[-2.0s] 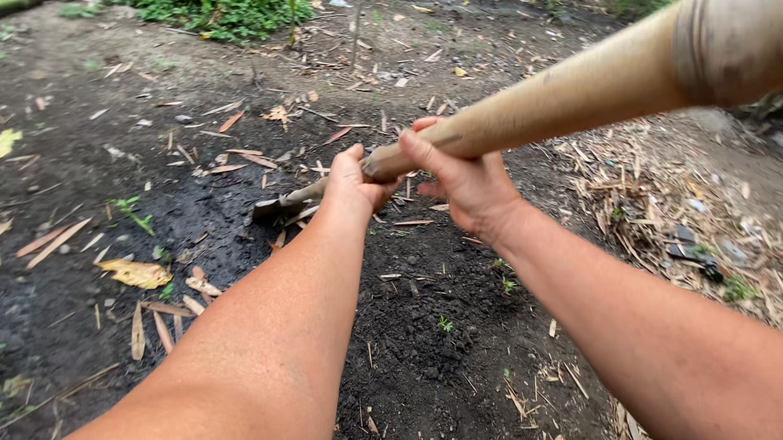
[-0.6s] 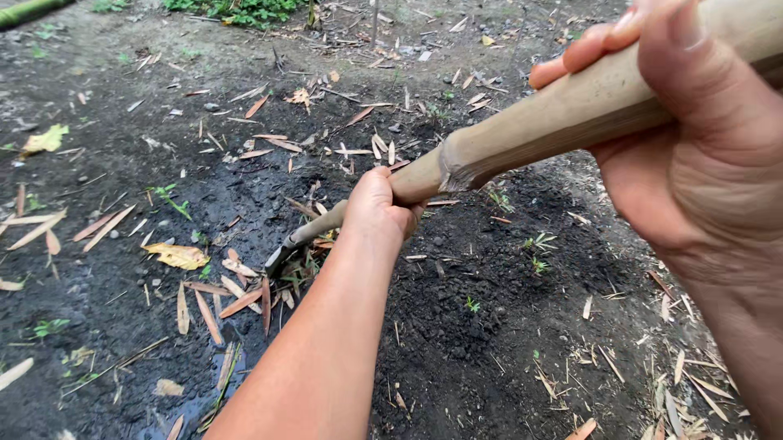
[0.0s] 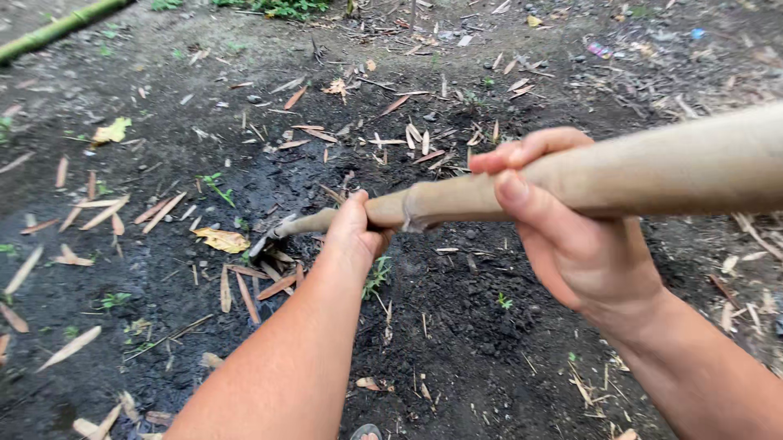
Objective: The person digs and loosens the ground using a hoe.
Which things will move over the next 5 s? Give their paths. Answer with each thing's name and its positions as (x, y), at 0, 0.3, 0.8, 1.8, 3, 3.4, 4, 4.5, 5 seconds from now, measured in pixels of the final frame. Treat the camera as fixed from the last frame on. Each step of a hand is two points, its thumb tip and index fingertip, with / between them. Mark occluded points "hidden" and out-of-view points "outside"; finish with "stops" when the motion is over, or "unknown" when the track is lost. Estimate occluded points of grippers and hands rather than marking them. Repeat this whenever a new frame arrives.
hoe with bamboo handle: (404, 208) (436, 220) (478, 203) (449, 175) (457, 262) (444, 304) (573, 432) (480, 307) (487, 369)
left hand: (362, 190)/(373, 199) (385, 203)/(395, 213) (441, 168)/(452, 179) (421, 161)/(433, 171) (419, 230)/(430, 235) (411, 260)/(421, 269) (492, 334)/(455, 339) (457, 258)/(481, 266) (445, 300)/(455, 304)
right hand: (509, 188)/(520, 165) (587, 188)/(608, 153) (688, 219)/(743, 195) (622, 119)/(609, 124) (542, 290)/(544, 251) (505, 377)/(513, 325) outside (539, 336)/(540, 313) outside

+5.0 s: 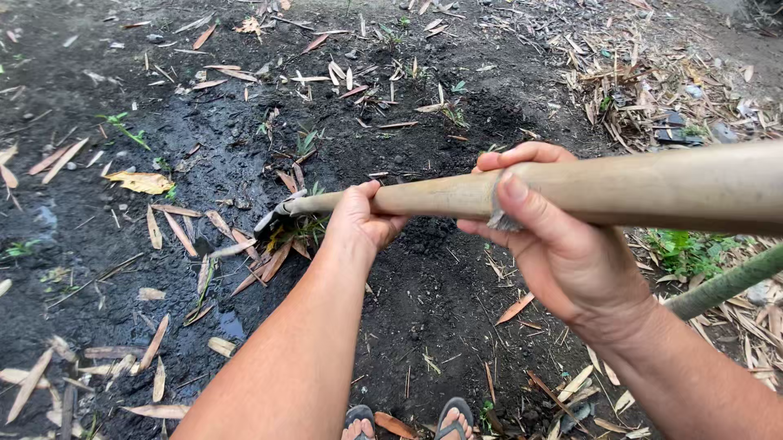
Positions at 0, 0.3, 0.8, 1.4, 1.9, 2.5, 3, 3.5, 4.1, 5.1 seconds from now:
hoe with bamboo handle: (404, 199) (386, 150) (377, 163) (404, 211) (343, 167) (392, 196) (399, 206) (499, 269) (420, 183) (576, 269)
left hand: (375, 179)/(385, 186) (349, 130)/(365, 139) (359, 141)/(375, 151) (369, 189)/(370, 194) (311, 153)/(326, 160) (367, 185)/(371, 192) (362, 189)/(370, 206) (441, 241)/(405, 240) (375, 157)/(355, 162) (498, 232)/(468, 232)
right hand: (511, 177)/(503, 159) (474, 139)/(478, 114) (396, 149)/(401, 140) (532, 219)/(509, 184) (366, 163)/(374, 134) (569, 151)/(532, 124) (479, 211)/(478, 179) (718, 305)/(719, 238) (492, 204)/(503, 165) outside

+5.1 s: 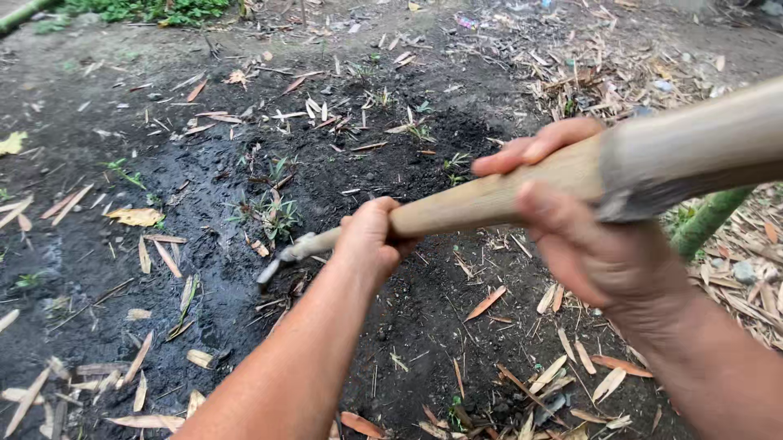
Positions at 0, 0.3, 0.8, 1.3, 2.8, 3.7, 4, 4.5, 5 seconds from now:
hoe with bamboo handle: (418, 218) (403, 250) (460, 242) (313, 179) (467, 255) (592, 259) (613, 248) (442, 134) (376, 156)
left hand: (394, 207)/(378, 213) (377, 238)/(381, 240) (447, 225)/(456, 230) (311, 169)/(319, 176) (432, 226)/(443, 237) (552, 241)/(566, 243) (570, 216)/(598, 212) (410, 112)/(427, 130) (383, 199)/(367, 149)
right hand: (524, 200)/(532, 164) (457, 254)/(463, 221) (578, 188)/(606, 152) (326, 162)/(345, 123) (540, 278)/(567, 231) (618, 243)/(640, 225) (664, 231)/(706, 203) (462, 75)/(500, 53) (369, 106)/(384, 92)

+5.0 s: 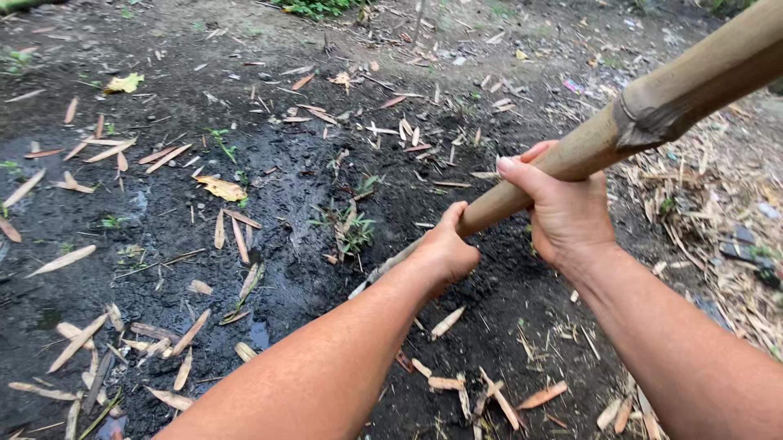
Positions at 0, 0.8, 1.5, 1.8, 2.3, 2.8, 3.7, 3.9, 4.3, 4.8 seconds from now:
hoe with bamboo handle: (483, 211) (449, 192) (463, 101) (427, 137) (388, 111) (380, 16) (394, 98) (393, 103) (401, 88) (381, 43)
left hand: (469, 253)/(465, 196) (448, 229)/(441, 209) (439, 149)/(430, 133) (416, 175)/(402, 161) (386, 160)/(375, 148) (396, 55)/(384, 27) (398, 130)/(379, 104) (395, 134)/(375, 115) (399, 127)/(388, 114) (379, 88)/(379, 78)
right hand: (506, 167)/(526, 158) (468, 146)/(477, 105) outside (449, 82)/(461, 65) (413, 20)/(420, 4) outside (399, 74)/(412, 54) (410, 74)/(418, 57) (429, 32)/(436, 18) outside

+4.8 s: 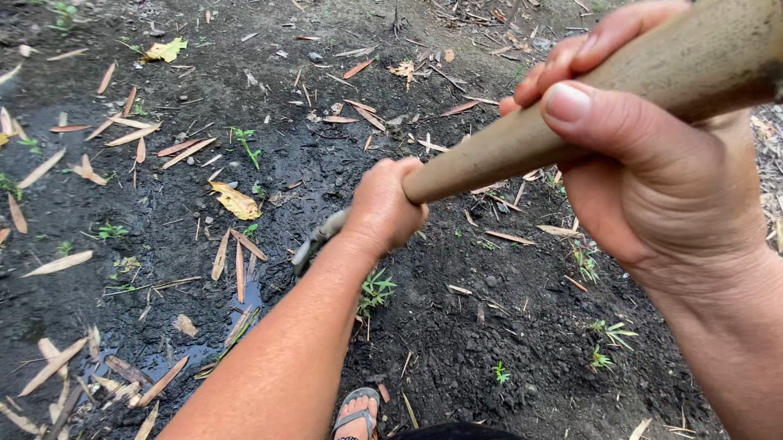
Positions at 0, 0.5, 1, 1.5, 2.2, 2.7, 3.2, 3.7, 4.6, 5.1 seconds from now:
hoe with bamboo handle: (434, 178) (283, 119) (328, 190) (376, 260) (370, 232) (350, 277) (355, 332) (372, 360) (253, 392) outside
left hand: (423, 204)/(426, 188) (284, 155)/(277, 127) (286, 204)/(302, 208) (320, 214)/(341, 214) (334, 175)/(338, 180) (306, 222)/(290, 247) (323, 270)/(335, 265) (329, 286)/(357, 288) (245, 288)/(280, 296) (273, 320)/(307, 322)
right hand: (565, 119)/(604, 87) (386, 85)/outside (373, 194)/(389, 149) (443, 378)/(423, 285) (402, 330)/(419, 258) (366, 383)/(378, 302) outside/(371, 380) outside/(376, 414) outside unknown

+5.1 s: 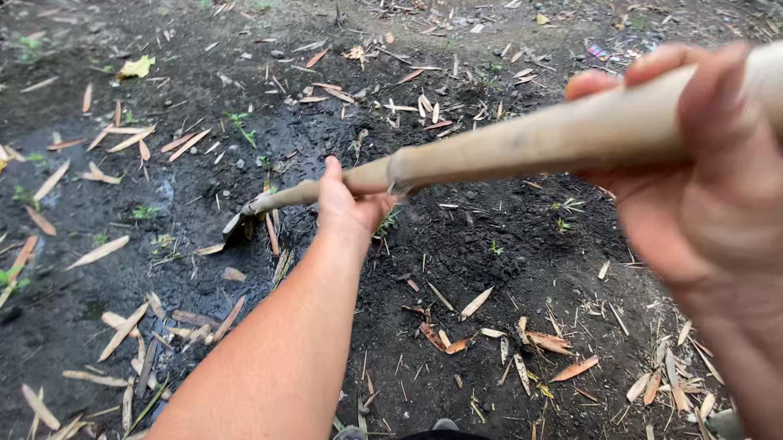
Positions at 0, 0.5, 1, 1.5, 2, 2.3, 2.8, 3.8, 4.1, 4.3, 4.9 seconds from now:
hoe with bamboo handle: (385, 174) (352, 163) (343, 203) (402, 274) (474, 323) (472, 331) (406, 281) (342, 260) (351, 263) (382, 305) (394, 395)
left hand: (345, 173)/(365, 180) (310, 141)/(327, 151) (327, 170)/(338, 179) (360, 230)/(374, 236) (415, 264)/(436, 271) (396, 267)/(407, 268) (356, 212)/(377, 218) (341, 204)/(348, 199) (340, 212)/(355, 216) (373, 250)/(379, 249) (331, 284)/(332, 285)
right hand: (716, 102)/(638, 93) (410, 181)/(425, 141) (343, 239)/(349, 195) (453, 353)/(439, 282) outside/(548, 348) outside/(637, 376) outside/(599, 402) (444, 437)/(456, 333) (370, 361)/(396, 311) (475, 435)/(479, 374) outside

